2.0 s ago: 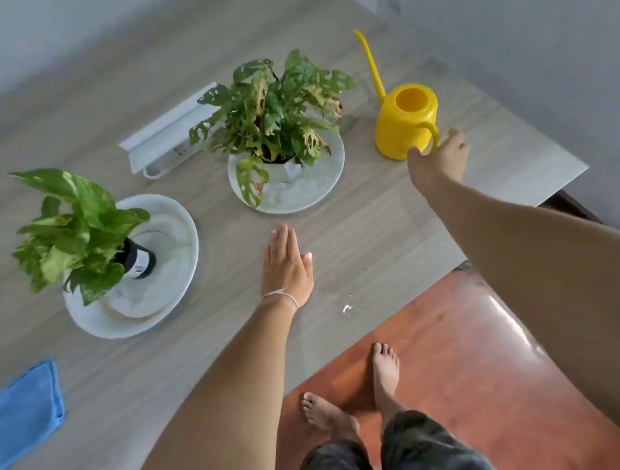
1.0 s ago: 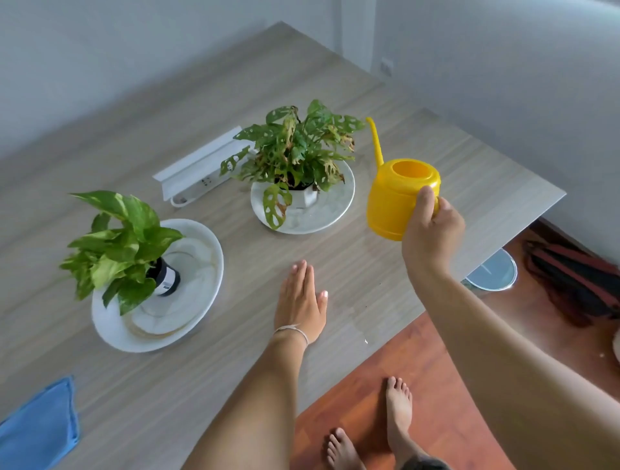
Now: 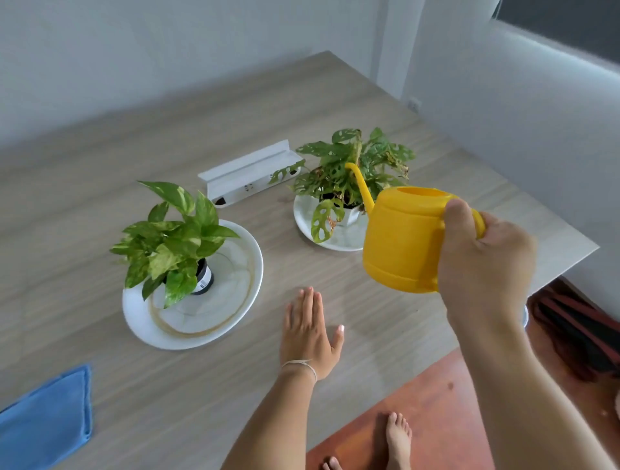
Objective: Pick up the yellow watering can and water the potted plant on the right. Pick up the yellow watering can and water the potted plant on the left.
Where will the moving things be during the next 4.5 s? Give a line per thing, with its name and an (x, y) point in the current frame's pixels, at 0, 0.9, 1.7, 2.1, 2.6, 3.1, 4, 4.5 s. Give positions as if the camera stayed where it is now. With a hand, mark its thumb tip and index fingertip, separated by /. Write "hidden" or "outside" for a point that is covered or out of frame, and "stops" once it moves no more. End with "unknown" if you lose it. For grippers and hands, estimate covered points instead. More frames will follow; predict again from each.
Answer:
yellow watering can: (409, 238) (425, 235) (416, 205) (450, 232) (442, 208) (414, 207) (438, 226) (384, 247)
right hand: (461, 201)/(477, 248) (479, 190)/(500, 239) (469, 154)/(498, 201) (509, 182)/(538, 241) (497, 162)/(524, 210) (466, 163)/(491, 213) (499, 197)/(501, 252) (443, 237)/(440, 294)

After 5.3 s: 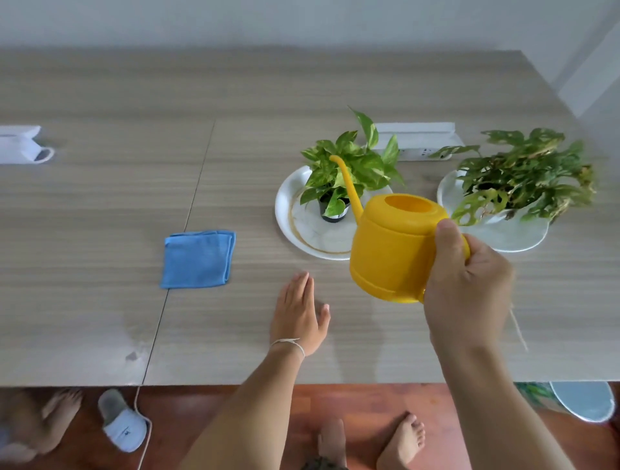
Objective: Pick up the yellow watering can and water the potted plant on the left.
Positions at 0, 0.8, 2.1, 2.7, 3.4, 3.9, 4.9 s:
yellow watering can: (397, 247) (414, 207) (409, 183) (446, 194) (435, 205) (424, 215) (426, 211)
right hand: (453, 221)/(459, 279) (465, 153)/(486, 213) (463, 119)/(476, 180) (505, 125)/(507, 183) (489, 141)/(522, 200) (473, 156)/(505, 212) (485, 153)/(497, 218)

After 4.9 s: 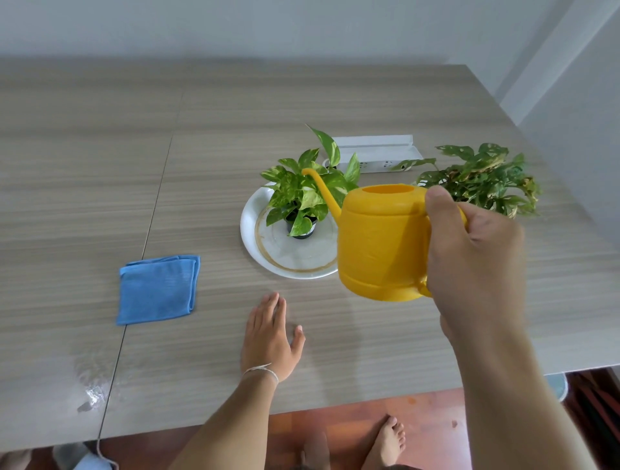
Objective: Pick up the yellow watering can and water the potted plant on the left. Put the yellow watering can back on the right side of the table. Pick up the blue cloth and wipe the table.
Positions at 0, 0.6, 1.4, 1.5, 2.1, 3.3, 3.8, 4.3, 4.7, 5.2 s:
yellow watering can: (387, 242) (387, 263) (536, 313) (552, 314) (548, 296) stops
blue cloth: (158, 289) (158, 289) (158, 289) (158, 289) (158, 289) (158, 289) (158, 289) (158, 289) (176, 287) (231, 315)
left hand: (297, 328)/(280, 303) (298, 328)/(280, 304) (383, 336)/(371, 316) (400, 332)/(388, 312) (425, 314)/(413, 288) (380, 329)/(378, 300) (322, 327)/(317, 302) (183, 318)/(164, 298) (173, 285)/(149, 267) (234, 322)/(210, 292)
right hand: (438, 186)/(453, 250) (450, 244)/(468, 289) outside/(587, 363) outside/(598, 357) (608, 305)/(584, 318) (540, 325)/(580, 353) (368, 328)/(383, 303) (307, 348)/(317, 319) (288, 349)/(294, 318) (285, 351)/(293, 320)

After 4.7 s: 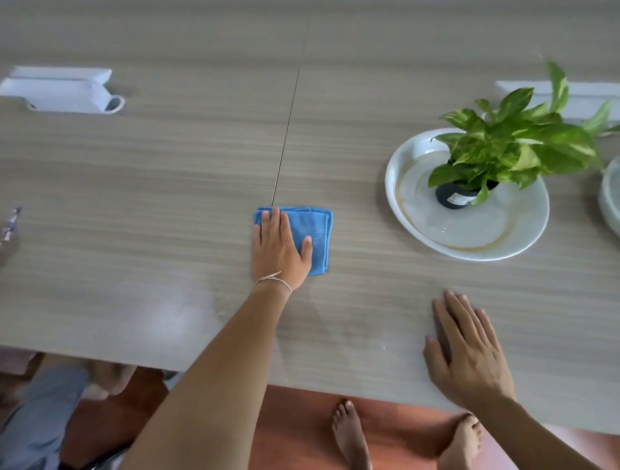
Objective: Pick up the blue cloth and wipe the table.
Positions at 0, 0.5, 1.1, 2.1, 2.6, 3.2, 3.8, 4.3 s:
blue cloth: (294, 240) (354, 282) (407, 321) (348, 199) (351, 210) (436, 328) (579, 360) (570, 296)
left hand: (304, 239)/(279, 215) (373, 293)/(345, 254) (343, 297)/(340, 267) (333, 297)/(309, 270) (327, 296)/(308, 271) (328, 298)/(306, 272) (488, 343)/(462, 308) (486, 335)/(461, 294)
right hand: (434, 337)/(442, 303) (436, 340)/(442, 305) (395, 325)/(403, 297) (319, 197)/(327, 169) (324, 209)/(333, 183) (408, 335)/(414, 294) (566, 354)/(581, 315) (558, 286)/(573, 257)

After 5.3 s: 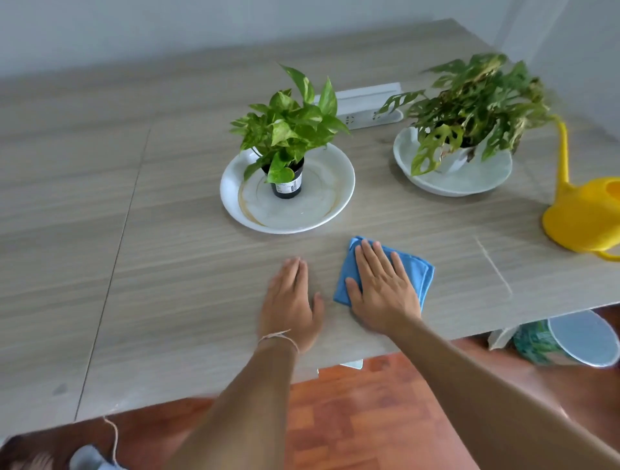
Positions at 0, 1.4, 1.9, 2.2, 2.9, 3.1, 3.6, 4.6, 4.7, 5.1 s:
blue cloth: (385, 276) (386, 194) (427, 300) (484, 271) (520, 240) (473, 289) (406, 306) (449, 280) (424, 294) (375, 304)
right hand: (351, 275)/(364, 245) (357, 191)/(366, 174) (390, 294)/(409, 263) (448, 255)/(471, 233) (486, 221)/(511, 207) (436, 274)/(462, 255) (368, 297)/(391, 269) (412, 263)/(438, 242) (385, 280)/(411, 254) (334, 303)/(352, 269)

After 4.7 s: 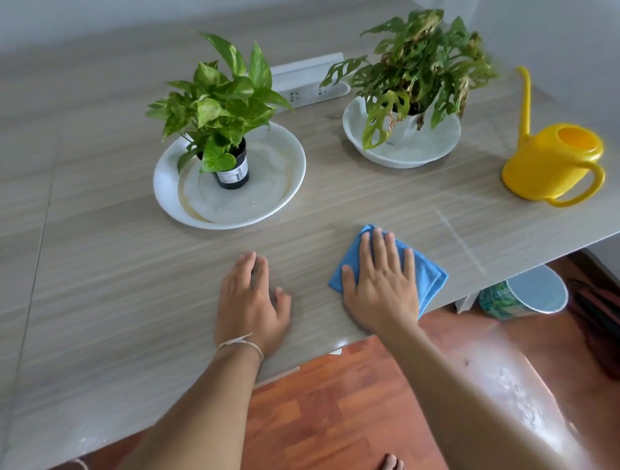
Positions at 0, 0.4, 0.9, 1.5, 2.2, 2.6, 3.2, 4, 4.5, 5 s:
blue cloth: (388, 272) (341, 291) (341, 186) (333, 144) (350, 261) (349, 267) (332, 148) (381, 275) (467, 220) (466, 181)
left hand: (276, 292)/(259, 264) (275, 291)/(259, 264) (275, 291)/(261, 264) (274, 289)/(260, 261) (276, 290)/(261, 261) (275, 292)/(260, 262) (276, 292)/(261, 262) (278, 290)/(261, 266) (279, 289)/(260, 265) (377, 225)/(359, 203)
right hand: (348, 263)/(372, 233) (297, 296)/(313, 257) (305, 183)/(320, 160) (301, 161)/(313, 126) (316, 267)/(328, 233) (312, 270)/(325, 236) (302, 157)/(312, 127) (343, 275)/(357, 240) (431, 207)/(452, 185) (440, 169)/(458, 150)

